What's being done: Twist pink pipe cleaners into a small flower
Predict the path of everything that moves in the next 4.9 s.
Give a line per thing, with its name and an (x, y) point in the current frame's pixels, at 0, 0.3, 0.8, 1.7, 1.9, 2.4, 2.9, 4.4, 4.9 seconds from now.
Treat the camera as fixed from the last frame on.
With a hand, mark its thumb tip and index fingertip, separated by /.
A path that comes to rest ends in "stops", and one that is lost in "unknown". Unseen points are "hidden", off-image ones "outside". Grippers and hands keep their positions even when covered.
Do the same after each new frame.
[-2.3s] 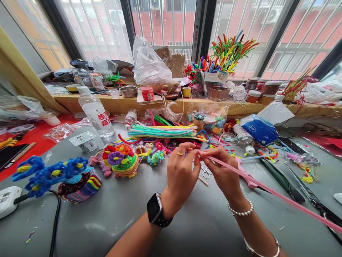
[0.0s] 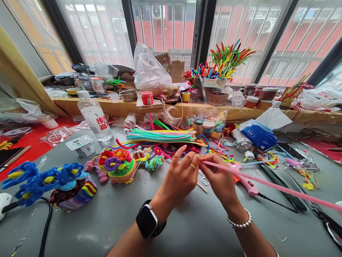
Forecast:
pink pipe cleaner: (262, 181) (262, 180) (262, 179) (260, 173) (260, 175) (232, 147) (239, 151) (215, 137) (206, 124)
left hand: (197, 163)/(201, 162) (196, 164)/(200, 162) (193, 159)/(196, 162) (198, 159)/(197, 168) (198, 158)/(198, 168) (197, 157)/(197, 166) (200, 155)/(200, 166) (200, 163)/(200, 169) (199, 162)/(199, 166)
right hand: (198, 161)/(199, 162) (198, 161)/(200, 161) (198, 162)/(200, 162) (202, 163)/(204, 163) (201, 164)/(202, 163) (204, 159)/(200, 158) (205, 158)/(203, 158) (202, 166)/(203, 172) (203, 160)/(201, 167)

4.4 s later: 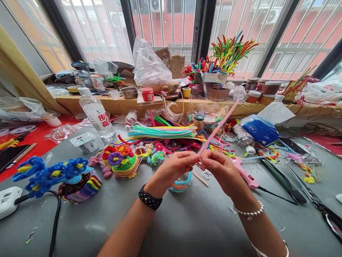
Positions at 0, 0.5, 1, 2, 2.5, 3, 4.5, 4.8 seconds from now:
pink pipe cleaner: (215, 131) (207, 119) (220, 134) (222, 133) (226, 116) (231, 122) (216, 142) (254, 138)
left hand: (200, 157)/(201, 163) (200, 155)/(200, 160) (198, 150)/(200, 158) (202, 153)/(204, 156) (197, 150)/(199, 155) (200, 153)/(199, 161) (201, 156)/(198, 166) (201, 155)/(200, 166)
right hand: (203, 159)/(204, 166) (204, 154)/(202, 161) (198, 160)/(197, 152) (202, 156)/(204, 150) (205, 152)/(202, 155) (206, 153)/(203, 161) (202, 160)/(198, 164) (203, 160)/(199, 162)

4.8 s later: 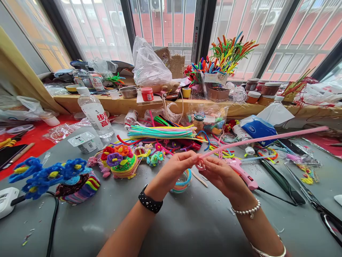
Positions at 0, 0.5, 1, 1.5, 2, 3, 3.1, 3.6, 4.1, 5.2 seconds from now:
pink pipe cleaner: (254, 140) (229, 136) (225, 147) (207, 156) (204, 157) (218, 179) (211, 186) (184, 186) (192, 184) (189, 178)
left hand: (200, 156)/(199, 167) (200, 153)/(198, 163) (198, 154)/(195, 161) (197, 154)/(194, 161) (200, 156)/(195, 161) (201, 157)/(198, 162) (201, 156)/(199, 161) (200, 155)/(199, 156) (201, 156)/(199, 159) (208, 167)/(207, 171)
right hand: (202, 161)/(199, 164) (201, 159)/(197, 160) (207, 153)/(203, 158) (202, 155)/(200, 153) (206, 158)/(200, 154) (207, 155)/(203, 157) (207, 151)/(201, 154) (202, 151)/(201, 151) (203, 150)/(200, 150) (213, 162)/(205, 155)

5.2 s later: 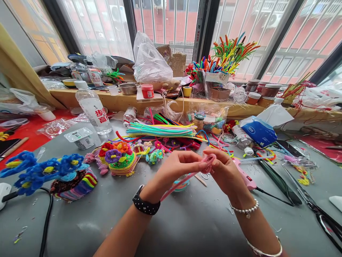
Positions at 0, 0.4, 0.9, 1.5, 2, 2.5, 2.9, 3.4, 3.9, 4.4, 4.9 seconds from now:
pink pipe cleaner: (190, 176) (190, 183) (204, 162) (204, 164) (201, 159) (200, 159) (200, 158) (201, 154) (201, 155) (202, 157) (205, 154)
left hand: (210, 166)/(208, 170) (212, 173)/(207, 172) (209, 163)/(208, 168) (210, 166)/(207, 169) (207, 162)/(203, 160) (204, 165)/(199, 158) (197, 160)/(196, 158) (198, 158)/(202, 154) (198, 158)/(202, 155) (194, 155)/(200, 158) (191, 154)/(202, 152)
right hand: (214, 161)/(207, 154) (211, 160)/(207, 162) (212, 157)/(206, 155) (210, 151)/(207, 161) (203, 157)/(201, 160) (203, 159)/(202, 161) (204, 158)/(201, 159) (204, 154)/(202, 158) (203, 154)/(201, 159) (203, 159)/(202, 167) (205, 157)/(202, 164)

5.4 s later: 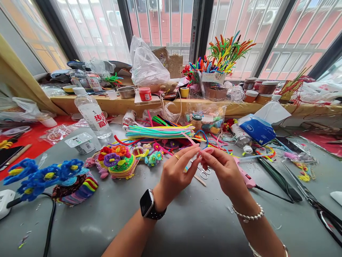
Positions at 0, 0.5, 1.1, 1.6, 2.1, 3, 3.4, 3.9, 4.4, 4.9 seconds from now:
pink pipe cleaner: (199, 150) (200, 153) (200, 152) (200, 154) (200, 152) (203, 156) (203, 156) (203, 161) (201, 159) (200, 154)
left hand: (196, 160)/(204, 151) (198, 158)/(199, 146) (197, 158)/(194, 152) (197, 157)/(195, 151) (197, 156)/(197, 148) (202, 157)/(205, 153) (203, 159)/(196, 148) (199, 155)/(190, 146) (199, 156)/(197, 147) (200, 158)/(202, 149)

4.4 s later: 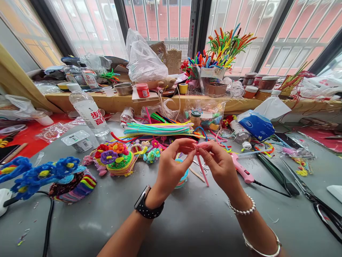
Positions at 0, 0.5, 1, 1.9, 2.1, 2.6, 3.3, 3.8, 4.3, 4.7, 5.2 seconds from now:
pink pipe cleaner: (199, 156) (198, 150) (193, 152) (195, 145) (194, 149) (199, 149) (201, 150) (201, 152) (204, 156) (203, 153) (201, 159)
left hand: (197, 152)/(195, 144) (198, 154)/(200, 146) (187, 148)/(194, 148) (197, 149)/(184, 145) (197, 150)/(184, 147) (198, 155)/(202, 148) (197, 156)/(203, 150) (199, 156)/(200, 151) (200, 158)/(204, 154) (201, 155)/(203, 154) (201, 156)/(201, 158)
right hand: (200, 150)/(196, 153) (202, 150)/(197, 153) (198, 157)/(195, 162) (201, 151)/(197, 161) (200, 151)/(197, 161) (204, 148)/(201, 159) (205, 149)/(202, 159) (204, 149)/(202, 159) (206, 150)/(204, 162) stops

